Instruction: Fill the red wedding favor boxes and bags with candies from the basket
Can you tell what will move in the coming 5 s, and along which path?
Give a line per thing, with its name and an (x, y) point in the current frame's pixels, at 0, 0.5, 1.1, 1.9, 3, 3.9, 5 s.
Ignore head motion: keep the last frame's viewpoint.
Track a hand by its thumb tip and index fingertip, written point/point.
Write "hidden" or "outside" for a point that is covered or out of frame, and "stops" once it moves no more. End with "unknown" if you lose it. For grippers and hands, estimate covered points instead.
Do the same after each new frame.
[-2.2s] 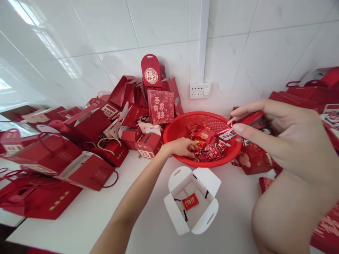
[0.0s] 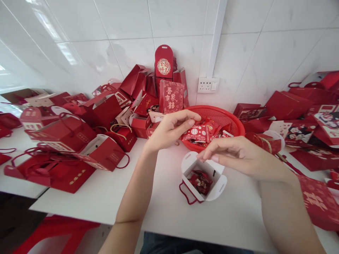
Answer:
red candy packet with white dots: (197, 133) (206, 134) (214, 133) (213, 132) (204, 185) (204, 185) hidden
left hand: (198, 121)/(201, 121) (207, 119)/(210, 123) (215, 124)/(201, 139) (215, 122)/(204, 138) (210, 129)/(208, 129) (197, 181)/(194, 157) (203, 188)/(201, 177)
right hand: (210, 158)/(206, 163) (212, 139)/(210, 131) (223, 124)/(225, 133) (221, 122)/(222, 134) (228, 151)/(223, 149) (226, 179)/(221, 162) (214, 179)/(211, 164)

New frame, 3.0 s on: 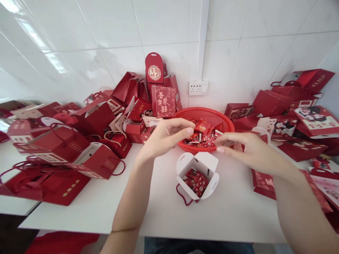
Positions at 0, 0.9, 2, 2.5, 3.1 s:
small red favor box with gold emblem and cord handles: (197, 179) (197, 181) (196, 184) (190, 182) (192, 185)
left hand: (197, 130)/(197, 129) (191, 180)/(187, 157) (197, 187)/(196, 176) (187, 183)/(188, 168) (187, 181)/(189, 166)
right hand: (216, 149)/(213, 148) (218, 176)/(213, 160) (208, 177)/(205, 163) (206, 174)/(200, 179) (215, 171)/(211, 173)

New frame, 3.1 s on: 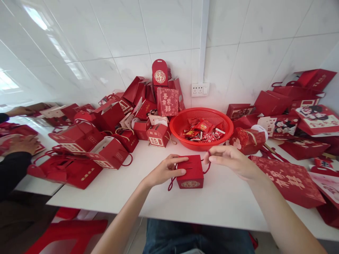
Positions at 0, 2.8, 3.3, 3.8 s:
small red favor box with gold emblem and cord handles: (190, 172) (34, 159) (17, 156) (12, 155)
left hand: (186, 171)/(189, 159) (28, 132)/(29, 131) (40, 147)/outside (42, 160)/outside

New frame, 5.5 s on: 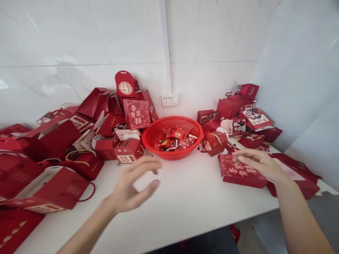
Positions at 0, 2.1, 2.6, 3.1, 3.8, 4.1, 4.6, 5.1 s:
red favor box with rounded flaps and cord handles: (247, 91) (247, 91) (235, 88) (218, 84) (173, 183) (175, 191) stops

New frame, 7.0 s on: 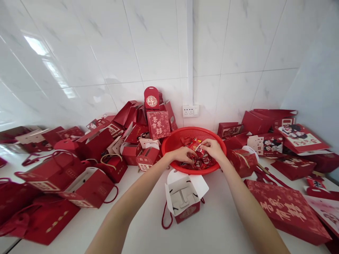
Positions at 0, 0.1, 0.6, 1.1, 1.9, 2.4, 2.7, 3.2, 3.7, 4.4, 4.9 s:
handful of red and white candy packets: (201, 147) (201, 146) (199, 148) (197, 146) (208, 142) (207, 142) (204, 143) (207, 141) (211, 141) (213, 139) (214, 140)
left hand: (193, 164)/(198, 160) (195, 169)/(202, 166) (195, 149)/(193, 153) (197, 145)/(198, 145) (192, 168)/(202, 159) (195, 157)/(200, 153) (195, 146)/(195, 139) (193, 154)/(197, 155) (188, 149)/(192, 141) (192, 147)/(190, 147) (190, 153)/(199, 141)
right hand: (200, 146)/(200, 146) (202, 145)/(201, 145) (202, 144)/(201, 143) (195, 144)/(198, 147) (203, 138)/(205, 140) (201, 139)/(203, 141) (199, 141)/(200, 142) (203, 137)/(203, 137) (207, 135)/(208, 135) (211, 134)/(212, 134) (211, 134)/(212, 134)

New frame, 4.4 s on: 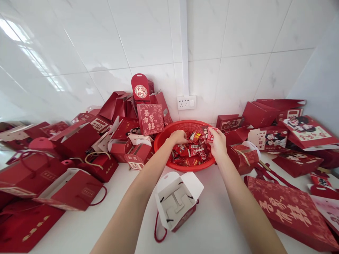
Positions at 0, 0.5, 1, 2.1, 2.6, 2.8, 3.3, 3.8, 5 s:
handful of red and white candy packets: (210, 135) (210, 136) (210, 135) (207, 135) (208, 136) (207, 137) (203, 135) (205, 153) (195, 146)
dark red candy packet with white emblem: hidden hidden hidden hidden (189, 138) (191, 134) (179, 139) (175, 149) (183, 150)
left hand: (188, 142)/(185, 143) (185, 148)/(195, 136) unknown
right hand: (208, 128)/(209, 129) (207, 129)/(208, 129) (208, 129)/(208, 129) (206, 129)/(208, 129) (205, 130)/(206, 129) (204, 130)/(205, 129) (198, 128)/(200, 127) (197, 141)/(196, 140) (188, 141)/(189, 140)

